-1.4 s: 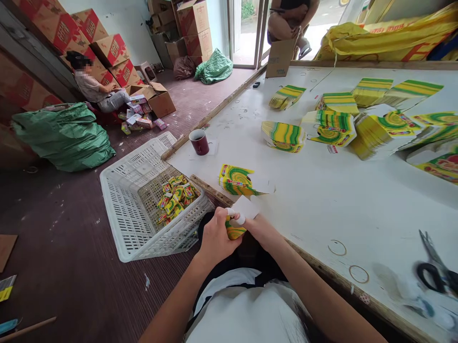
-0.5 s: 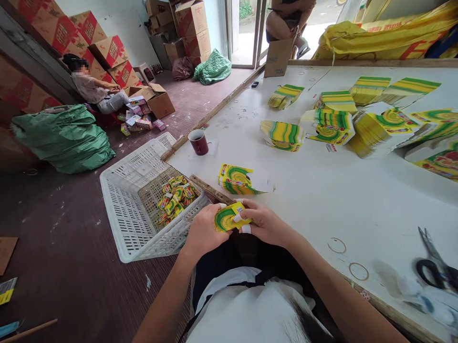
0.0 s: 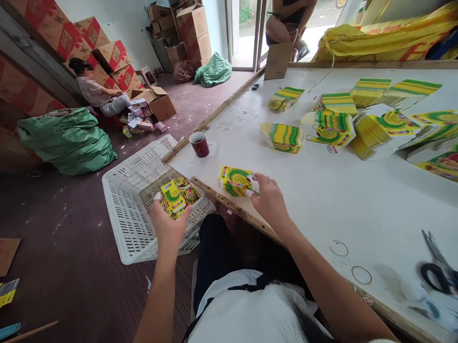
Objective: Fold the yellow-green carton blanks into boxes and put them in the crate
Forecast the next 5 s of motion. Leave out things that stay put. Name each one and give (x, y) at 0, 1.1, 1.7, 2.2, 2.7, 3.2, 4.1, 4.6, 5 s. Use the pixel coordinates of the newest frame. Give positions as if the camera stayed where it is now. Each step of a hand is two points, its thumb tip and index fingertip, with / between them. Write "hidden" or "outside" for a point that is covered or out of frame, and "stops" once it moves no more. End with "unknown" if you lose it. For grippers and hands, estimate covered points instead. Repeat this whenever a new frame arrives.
yellow-green carton: (238, 179) (198, 215) (215, 214) (225, 212) (233, 220) (231, 216) (235, 216) (225, 216) (229, 214)
left hand: (193, 206)/(168, 194) (182, 205)/(202, 204) (197, 209)/(204, 195) (240, 225)/(223, 204) (246, 232)/(223, 206) (240, 224)/(224, 210) (238, 230)/(232, 212) (229, 226)/(221, 210) (232, 227)/(226, 210)
right hand: (253, 193)/(249, 179) (211, 241)/(213, 214) (239, 210)/(230, 215) (241, 222)/(228, 214) (237, 204)/(232, 211) (239, 216)/(229, 207) (229, 224)/(223, 208) (237, 218)/(227, 201) (242, 220)/(229, 218)

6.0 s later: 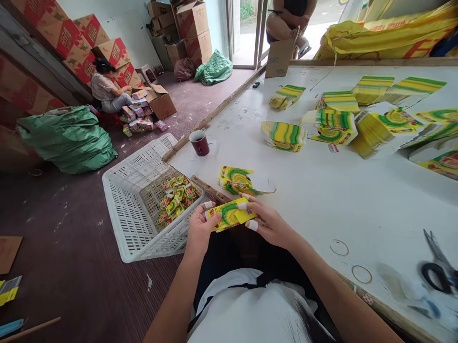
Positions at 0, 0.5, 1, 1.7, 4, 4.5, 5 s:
yellow-green carton: (230, 214) (205, 202) hidden hidden hidden hidden hidden
yellow-green carton: (238, 178) (238, 178) (237, 179) (206, 210) hidden hidden (220, 217)
left hand: (224, 213)/(214, 205) (197, 202)/(190, 198) (197, 205)/(190, 201) (194, 201)/(205, 196) unknown
right hand: (244, 221)/(238, 209) (235, 209)/(240, 186) (257, 188)/(250, 175) (218, 219)/(220, 210) unknown

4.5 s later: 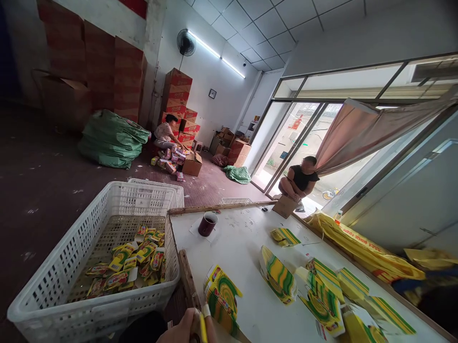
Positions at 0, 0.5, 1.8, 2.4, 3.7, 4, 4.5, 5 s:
yellow-green carton: hidden (193, 335) (188, 289) hidden hidden hidden hidden hidden
yellow-green carton: (224, 290) (224, 290) (224, 290) (224, 296) (204, 323) (210, 342) (211, 335) outside

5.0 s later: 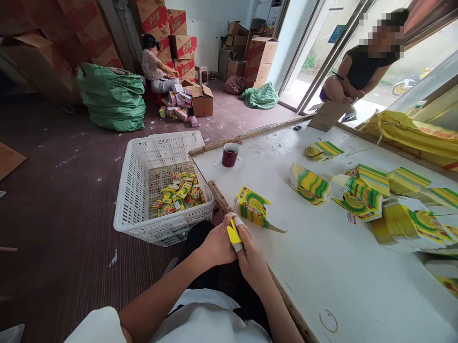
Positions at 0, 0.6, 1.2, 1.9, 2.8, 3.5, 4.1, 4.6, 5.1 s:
yellow-green carton: (253, 203) (253, 203) (253, 203) (255, 204) (232, 224) (240, 226) (242, 230) (238, 236) (236, 232)
left hand: (239, 245)/(241, 224) (232, 242)/(232, 225) (240, 242)/(237, 222) (213, 211)/(203, 191) (233, 215)/(233, 213) (242, 244)/(235, 211) (250, 251)/(240, 220) unknown
right hand: (234, 238)/(232, 220) (245, 238)/(237, 231) (245, 237)/(251, 214) (268, 220)/(265, 207) (244, 231)/(242, 230) (255, 228)/(258, 224) (266, 235)/(240, 223) (238, 241)/(235, 220) (245, 239)/(239, 226)

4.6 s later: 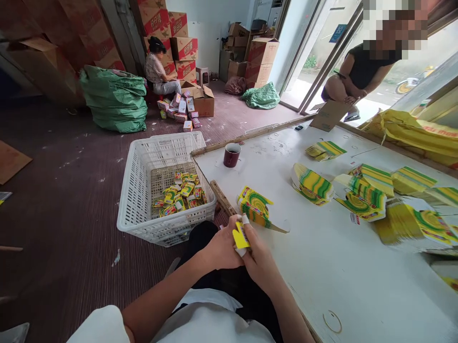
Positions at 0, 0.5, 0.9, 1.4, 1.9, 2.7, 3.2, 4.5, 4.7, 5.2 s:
yellow-green carton: (255, 203) (255, 203) (255, 203) (256, 201) (227, 220) (240, 224) (237, 229) (250, 241) (251, 241) (243, 230)
right hand: (239, 240)/(237, 220) (247, 238)/(241, 226) (243, 234)/(253, 213) (266, 218)/(269, 206) (221, 247)/(228, 229) (243, 233)/(245, 230) (261, 234)/(252, 234) (257, 229)/(251, 221) (251, 231)/(245, 222) (247, 237)/(247, 215)

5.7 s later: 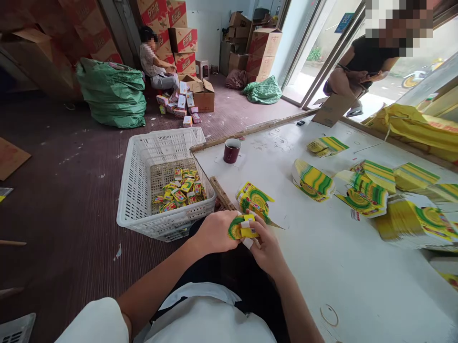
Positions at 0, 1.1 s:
left hand: (239, 240)/(240, 225) (241, 222)/(234, 213)
right hand: (243, 237)/(241, 227) (247, 233)/(258, 209)

